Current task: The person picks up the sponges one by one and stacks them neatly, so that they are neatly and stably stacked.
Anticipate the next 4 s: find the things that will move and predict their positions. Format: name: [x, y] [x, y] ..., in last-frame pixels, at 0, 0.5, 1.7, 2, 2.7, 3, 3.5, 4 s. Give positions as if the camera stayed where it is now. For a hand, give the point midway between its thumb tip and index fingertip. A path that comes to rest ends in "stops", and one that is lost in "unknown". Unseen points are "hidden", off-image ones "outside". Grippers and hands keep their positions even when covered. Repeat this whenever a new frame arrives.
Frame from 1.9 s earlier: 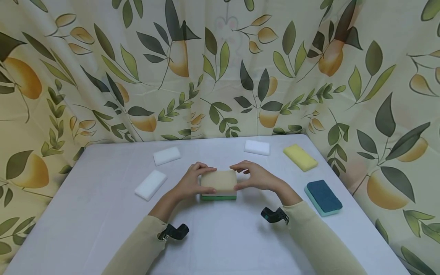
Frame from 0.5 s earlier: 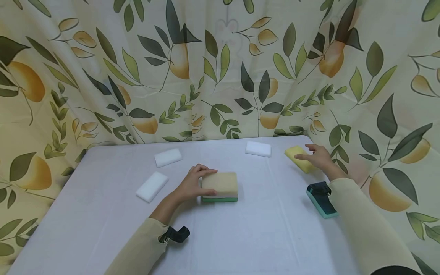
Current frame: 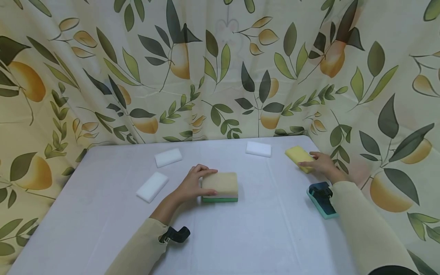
yellow sponge: [300, 159] [300, 158] [296, 158] [292, 157] [284, 153] [277, 152] [270, 152] [261, 154]
right hand: [314, 158] [314, 159] [309, 158] [305, 156] [296, 152] [290, 151] [282, 151] [273, 154]

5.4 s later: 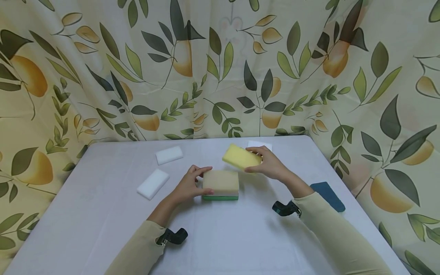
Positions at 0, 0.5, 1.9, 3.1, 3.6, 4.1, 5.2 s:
yellow sponge: [241, 159] [234, 162] [222, 175] stops
right hand: [253, 159] [246, 163] [234, 174] [232, 177] [232, 177] [232, 177] [237, 176]

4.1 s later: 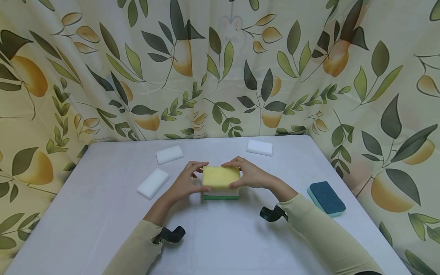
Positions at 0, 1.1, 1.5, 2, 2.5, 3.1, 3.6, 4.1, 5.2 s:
blue and teal scouring sponge: [326, 199] [326, 199] [326, 199] [326, 199] [326, 199] [326, 199] [326, 198] [325, 198] [304, 184]
right hand: [233, 177] [237, 176] [252, 175] [304, 175] [340, 180] [342, 194] [338, 196] [336, 196] [315, 182]

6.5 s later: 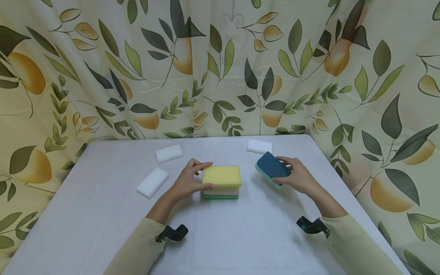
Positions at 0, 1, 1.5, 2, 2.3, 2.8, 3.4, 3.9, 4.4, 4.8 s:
blue and teal scouring sponge: [272, 169] [252, 161] [245, 161] [238, 162] [234, 165] [227, 168] [222, 169] stops
right hand: [281, 167] [263, 160] [256, 161] [249, 162] [244, 164] [237, 167] [232, 168] stops

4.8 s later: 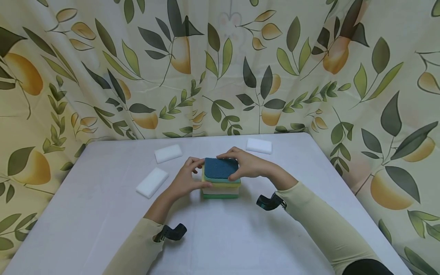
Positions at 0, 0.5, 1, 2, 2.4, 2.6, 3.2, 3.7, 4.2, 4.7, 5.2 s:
right hand: [230, 168] [231, 168] [230, 168] [230, 169] [231, 168] [236, 160] [263, 139] [272, 140] [274, 143] stops

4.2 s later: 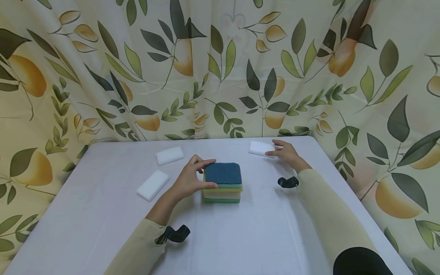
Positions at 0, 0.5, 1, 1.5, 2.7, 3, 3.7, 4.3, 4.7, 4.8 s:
white foam sponge: [261, 149] [261, 149] [261, 149] [261, 149] [255, 149] [252, 150] [248, 148] [243, 152] [238, 157] [237, 158]
right hand: [277, 147] [277, 147] [277, 148] [275, 149] [267, 149] [265, 150] [261, 148] [256, 152] [251, 156] [250, 157]

